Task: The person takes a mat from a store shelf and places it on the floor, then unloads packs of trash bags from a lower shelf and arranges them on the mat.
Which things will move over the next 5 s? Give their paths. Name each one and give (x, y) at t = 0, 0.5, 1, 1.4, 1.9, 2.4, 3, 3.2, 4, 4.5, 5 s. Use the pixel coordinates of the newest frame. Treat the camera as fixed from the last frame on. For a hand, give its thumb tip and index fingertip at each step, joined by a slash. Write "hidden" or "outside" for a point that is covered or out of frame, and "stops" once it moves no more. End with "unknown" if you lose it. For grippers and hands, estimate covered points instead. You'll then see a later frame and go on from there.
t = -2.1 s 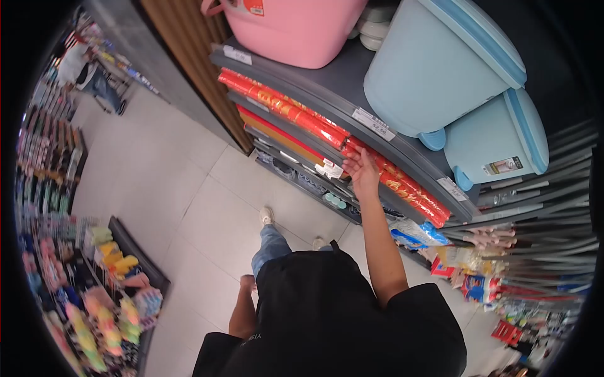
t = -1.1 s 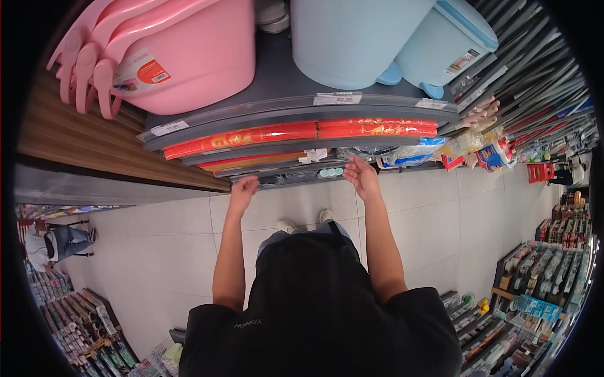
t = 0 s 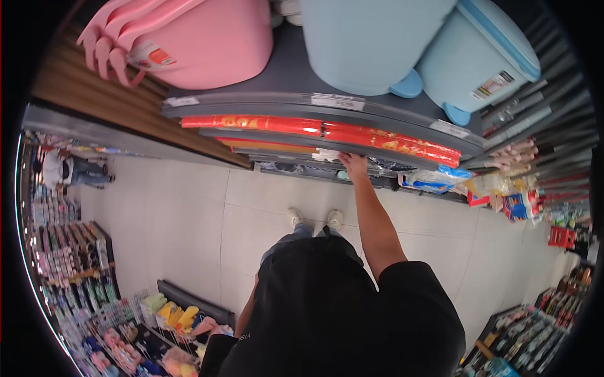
red floor mat: (274, 144) (281, 146) (299, 149) (312, 161) (300, 207) (277, 249) (238, 213) (237, 202) stops
left hand: (262, 279)/(265, 281) (272, 295)/(274, 296) (252, 283)/(251, 284) (227, 207)/(233, 207) (215, 218)/(223, 211) (218, 256)/(222, 255) (187, 217)/(188, 217) (195, 225)/(193, 226) (248, 223)/(244, 217) (260, 214)/(253, 202) (261, 208)/(253, 199)
right hand: (350, 147)/(349, 145) (348, 150)/(349, 148) (333, 163)/(336, 155) (312, 205)/(316, 197) (291, 285)/(308, 266) (260, 256)/(263, 257) (217, 215)/(219, 221) (234, 229)/(237, 235) (304, 214)/(307, 216) (291, 171)/(299, 165) (285, 172)/(288, 159)

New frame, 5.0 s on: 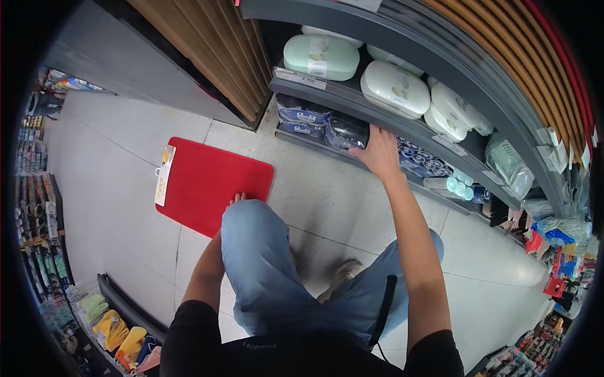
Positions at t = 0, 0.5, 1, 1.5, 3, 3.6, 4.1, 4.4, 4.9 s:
red floor mat: (214, 186) (214, 184) (214, 180) (219, 175) (219, 175) (219, 175) (216, 175) (218, 175) (252, 178)
blue pack of black trash bags: (346, 134) (353, 135) (353, 140) (349, 176) (342, 191) (212, 162) (208, 175) stops
left hand: (258, 210)/(245, 188) (224, 236)/(211, 244) (214, 225)/(209, 221) (270, 154)/(273, 148) (336, 199)/(335, 163) (218, 171)/(199, 160) (260, 194)/(252, 186) (262, 192)/(259, 190) (296, 205)/(296, 197)
right hand: (354, 147)/(373, 117) (360, 154)/(380, 123) (360, 159)/(376, 125) (372, 177)/(366, 154) (364, 183)/(363, 159) (369, 183)/(373, 173) (368, 188)/(371, 178) (373, 191)/(374, 181) (368, 187)/(369, 177)

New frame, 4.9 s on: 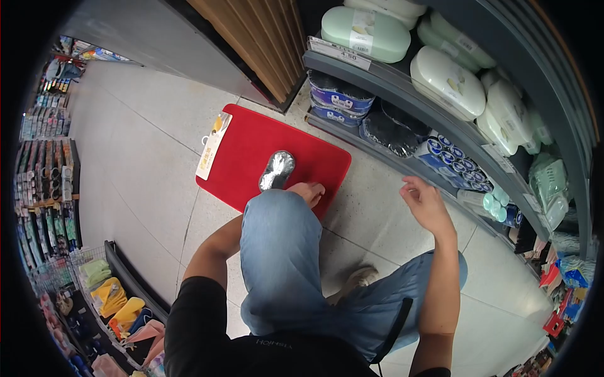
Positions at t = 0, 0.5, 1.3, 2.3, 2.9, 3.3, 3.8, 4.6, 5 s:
blue pack of black trash bags: (277, 171) (275, 162) (233, 130) (227, 130) stops
blue pack of black trash bags: (341, 95) (341, 95) (341, 95) (361, 135) (415, 179) (412, 175) (338, 169) (246, 137) (242, 136)
left hand: (319, 199)/(319, 190) (282, 176)/(264, 146) (242, 139)/(227, 116) (351, 144)/(341, 101) (392, 139)/(394, 140) (395, 146)/(394, 130) (327, 180)/(339, 143) (254, 141)/(232, 131) (291, 125)/(284, 110)
right hand: (403, 192)/(406, 180) (404, 191)/(407, 181) (409, 193)/(412, 183) (410, 182)/(415, 165) (443, 179)/(434, 155) (443, 179)/(440, 149) (385, 197)/(399, 160) (395, 204)/(401, 185) (400, 200)/(405, 182)

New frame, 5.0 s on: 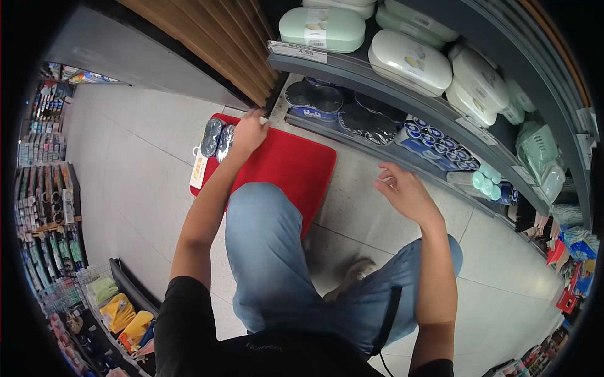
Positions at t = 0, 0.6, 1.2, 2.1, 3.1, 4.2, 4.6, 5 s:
blue pack of black trash bags: (314, 100) (315, 103) (341, 260) hidden hidden hidden hidden hidden
left hand: (271, 126)/(262, 113) (301, 116)/(312, 86) (351, 246)/(330, 215) unknown
right hand: (377, 184)/(382, 167) (380, 184)/(385, 170) (352, 233)/(351, 229) unknown

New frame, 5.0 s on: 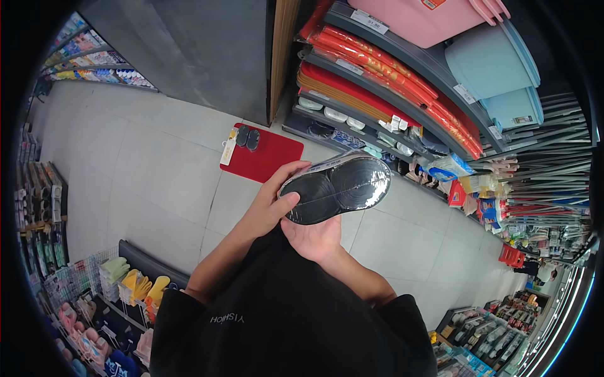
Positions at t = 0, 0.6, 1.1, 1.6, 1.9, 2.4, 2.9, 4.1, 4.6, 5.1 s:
blue pack of black trash bags: (335, 188) (337, 196) (343, 208) (312, 213) (309, 215) (309, 211) (290, 185) (267, 139) stops
left hand: (300, 197)/(306, 163) (301, 201)/(307, 170) (307, 226)/(313, 186) (295, 208)/(295, 181) (277, 189)/(290, 183) (297, 219)/(291, 186) (291, 193)/(271, 182) (271, 145)/(261, 141) (285, 134)/(280, 127) (303, 112)/(301, 106)
right hand: (335, 189)/(303, 178) (326, 197)/(296, 187) (334, 192)/(309, 185) (332, 196)/(332, 185) (330, 202)/(327, 184) (321, 208)/(327, 174) (323, 189)/(327, 180) (308, 138)/(309, 136) (326, 134)/(330, 135) (325, 135)/(330, 135)

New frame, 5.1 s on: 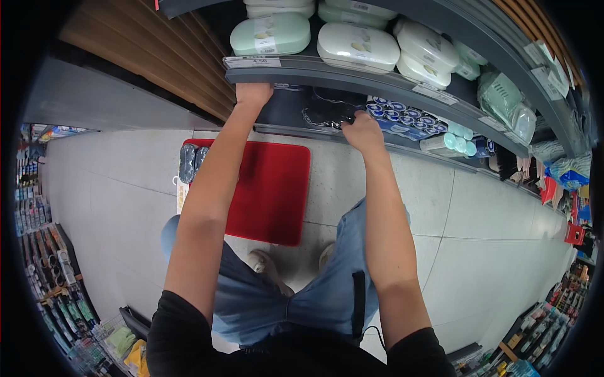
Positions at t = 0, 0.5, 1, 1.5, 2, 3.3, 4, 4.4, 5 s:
blue pack of black trash bags: (286, 89) (281, 90) (267, 160) (274, 156) (275, 159) (287, 162) (270, 177) (243, 167) (249, 174)
left hand: (274, 79)/(266, 68) (267, 97)/(261, 73) (239, 146)/(234, 125) (217, 134)/(239, 130) (215, 134)/(243, 135) (251, 171)/(258, 130) (270, 187)/(256, 170) (256, 176)/(231, 168) (290, 119)/(284, 102)
right hand: (345, 122)/(358, 118) (343, 122)/(353, 113) (289, 149)/(288, 129) (293, 130)/(285, 130) (288, 120)/(281, 135) (312, 125)/(290, 125) (280, 154)/(303, 137) (295, 139)/(306, 129) (347, 126)/(352, 121)

